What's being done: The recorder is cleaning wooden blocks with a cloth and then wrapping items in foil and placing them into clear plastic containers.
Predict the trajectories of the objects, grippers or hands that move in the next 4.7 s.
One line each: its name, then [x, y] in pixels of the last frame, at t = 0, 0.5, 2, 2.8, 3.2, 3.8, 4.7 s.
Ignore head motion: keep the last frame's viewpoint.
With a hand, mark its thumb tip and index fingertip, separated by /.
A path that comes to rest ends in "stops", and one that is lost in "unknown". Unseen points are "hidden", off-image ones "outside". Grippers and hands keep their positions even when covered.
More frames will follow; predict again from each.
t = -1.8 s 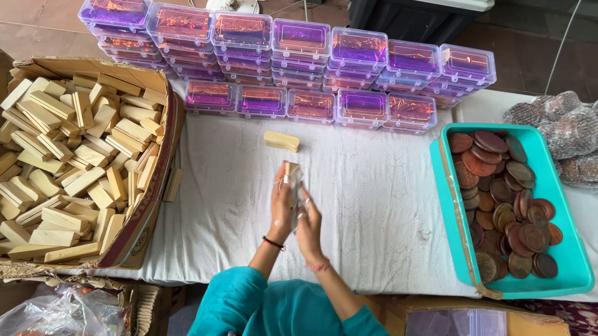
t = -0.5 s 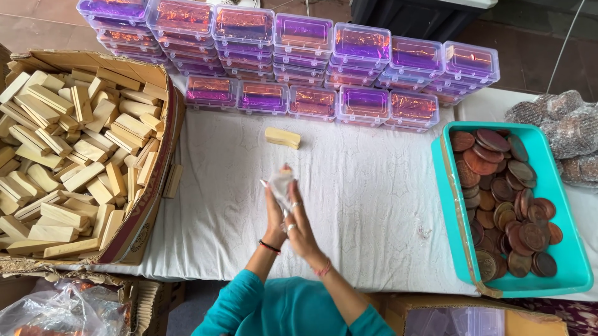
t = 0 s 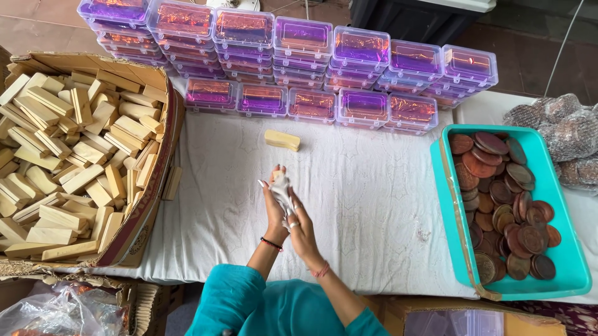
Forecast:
white cloth: [281, 191] [283, 212] [305, 177] [275, 198] [284, 206] [284, 196] [281, 196]
pale wooden block: [278, 184] [269, 182] [300, 191] [289, 183] [278, 182] [285, 182] [281, 179]
left hand: [264, 184]/[277, 169] [248, 175]/[264, 159] [292, 190]/[303, 180] [279, 186]/[285, 174] [287, 184]/[277, 168] [280, 183]/[281, 171] [277, 188]/[289, 180]
right hand: [291, 213]/[291, 190] [293, 216]/[285, 208] [303, 190]/[316, 164] [283, 220]/[280, 190] [282, 223]/[289, 191] [290, 208]/[287, 190] [288, 213]/[287, 189]

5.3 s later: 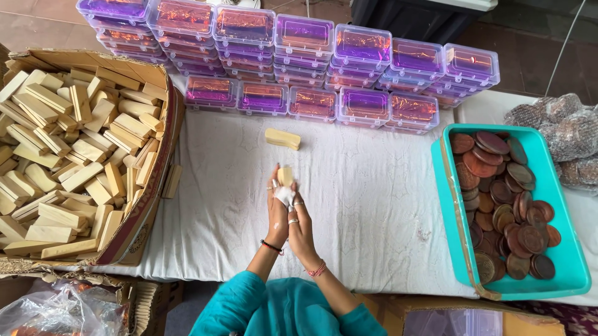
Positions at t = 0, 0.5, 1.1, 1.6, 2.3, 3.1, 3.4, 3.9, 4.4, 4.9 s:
white cloth: [284, 196] [313, 168] [287, 192] [300, 202] [286, 198] [299, 226] [301, 223] [299, 225] [300, 208] [292, 187]
pale wooden block: [285, 181] [309, 200] [281, 184] [287, 194] [285, 186] [247, 142] [249, 138] [245, 146] stops
pale wooden block: [172, 180] [172, 180] [172, 180] [172, 180] [172, 180] [172, 180] [172, 180] [192, 183] [212, 186] [300, 183]
left hand: [280, 185]/[273, 169] [303, 197]/[291, 180] [274, 183]/[290, 175] [283, 184]/[290, 181] [279, 187]/[286, 176] [250, 153]/[240, 142] [246, 152]/[233, 138] [206, 194]/[197, 177] [212, 195]/[203, 182] [287, 196]/[294, 178]
right hand: [292, 208]/[293, 187] [315, 175]/[315, 161] [299, 203]/[292, 182] [311, 207]/[307, 204] [291, 215]/[292, 191] [304, 228]/[302, 224] [307, 223]/[305, 221] [308, 225]/[308, 212] [313, 218]/[309, 197] [294, 209]/[289, 187]

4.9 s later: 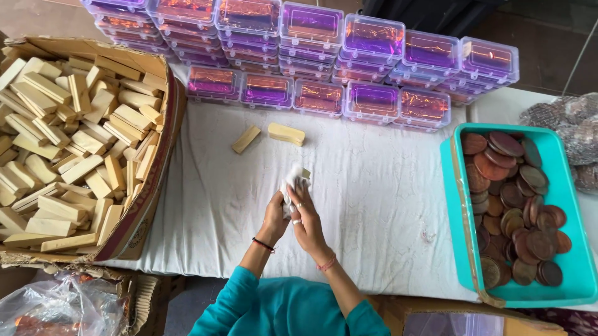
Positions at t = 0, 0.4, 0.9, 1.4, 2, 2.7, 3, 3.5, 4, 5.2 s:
white cloth: [292, 185] [282, 190] [294, 178] [334, 174] [337, 183] [327, 181] [335, 182] [325, 173] [332, 174] [308, 193]
pale wooden block: [301, 180] [287, 172] [290, 185] [322, 193] [321, 202] [319, 198] [327, 203] [322, 199] [320, 201] [280, 179]
left hand: [287, 192]/[296, 174] [273, 175]/[283, 162] [273, 179]/[291, 170] [322, 208]/[310, 196] [308, 195]/[313, 220] [308, 198]/[304, 212] [317, 203]/[319, 232] [319, 203]/[314, 215] [307, 199]/[312, 222] [270, 170]/[282, 158]
right hand: [294, 208]/[289, 185] [287, 217]/[285, 193] [297, 203]/[304, 178] [342, 169]/[330, 170] [347, 174]/[334, 174] [335, 186]/[330, 178] [346, 179]/[341, 182] [335, 178]/[319, 179] [344, 175]/[325, 174] [316, 198]/[314, 184]

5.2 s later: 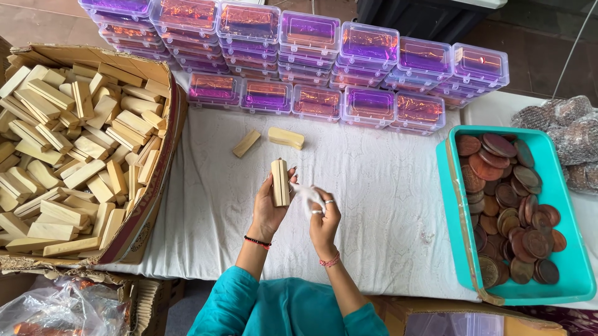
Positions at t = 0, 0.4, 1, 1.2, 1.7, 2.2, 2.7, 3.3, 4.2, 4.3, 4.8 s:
white cloth: [307, 196] [295, 169] [285, 205] [295, 183] [301, 184] [303, 184] [289, 219] [290, 193] [286, 200] [294, 209] [310, 203]
pale wooden block: [280, 182] [280, 183] [279, 184] hidden hidden hidden [277, 184] [289, 184] [281, 185] [280, 188] [295, 215]
left hand: [270, 174]/[282, 162] [289, 189]/[290, 172] [272, 185]/[267, 167] [286, 189]/[288, 172] [294, 192]/[293, 176] [295, 195]/[295, 179] [266, 179]/[271, 165] [284, 193]/[294, 184] [276, 189]/[270, 171] [282, 191]/[262, 172] [301, 208]/[297, 192]
right hand: [316, 201]/[313, 187] [291, 194]/[300, 167] [285, 214]/[290, 189] [297, 193]/[307, 167] [303, 188]/[316, 165] [310, 188]/[303, 175] [295, 213]/[295, 209] [296, 204]/[296, 184] [290, 206]/[285, 196] [294, 212]/[289, 205] [310, 200]/[308, 193]

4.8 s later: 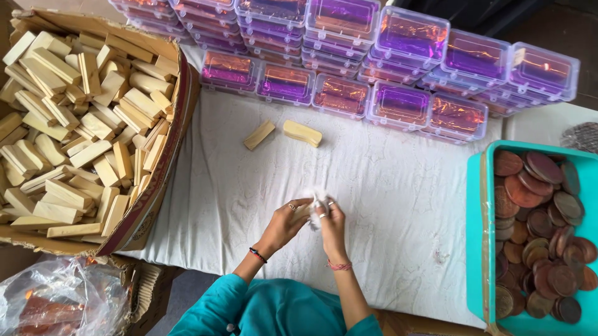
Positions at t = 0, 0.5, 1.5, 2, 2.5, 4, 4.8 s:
white cloth: [318, 208] [331, 224] [327, 222] [338, 245] outside hidden hidden
pale wooden block: [301, 214] [256, 129] [264, 145] stops
left hand: [307, 216]/[304, 200] [255, 133]/[248, 123] [272, 164]/[251, 141] [279, 235]/[276, 214] [286, 244]/[286, 222] [281, 274]/[276, 254] [278, 272]/[273, 252]
right hand: [319, 206]/[318, 197] [329, 215]/[327, 209] [331, 217]/[328, 211] [341, 245]/[338, 240] outside [411, 335]/outside outside

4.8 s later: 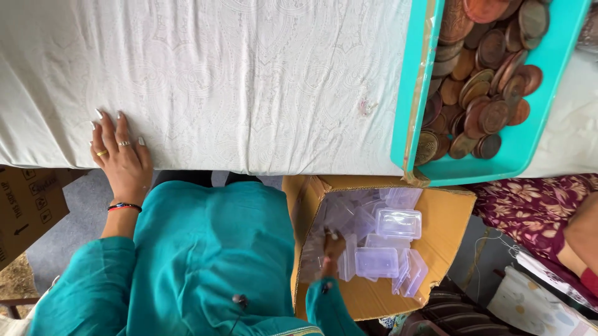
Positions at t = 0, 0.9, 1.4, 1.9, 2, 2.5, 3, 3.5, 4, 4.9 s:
white cloth: hidden [256, 136] [209, 30] [208, 127] [196, 137] [347, 128] [322, 188] [204, 39] [179, 20] [196, 43]
empty clear plastic container: [340, 215] [196, 135] [174, 92] [180, 111] [178, 109] [183, 106] [189, 105] [167, 81] [147, 59] [148, 61]
left hand: [138, 143]/[119, 117] [136, 174]/[117, 93] [154, 119]/[119, 57] [170, 126]/[164, 73] [169, 115]/[161, 70] [163, 110]/[156, 68] [166, 110]/[158, 68] [143, 82]/[133, 49] [149, 84]/[89, 23] [153, 86]/[91, 23]
right hand: [328, 229]/[336, 229] [228, 143]/[226, 123] [204, 49]/outside [207, 126]/[203, 110] [187, 142]/[185, 125] [340, 124]/[347, 122] [340, 169]/[360, 169] [192, 71]/[198, 33] [174, 69]/[171, 27] [186, 84]/[181, 48]

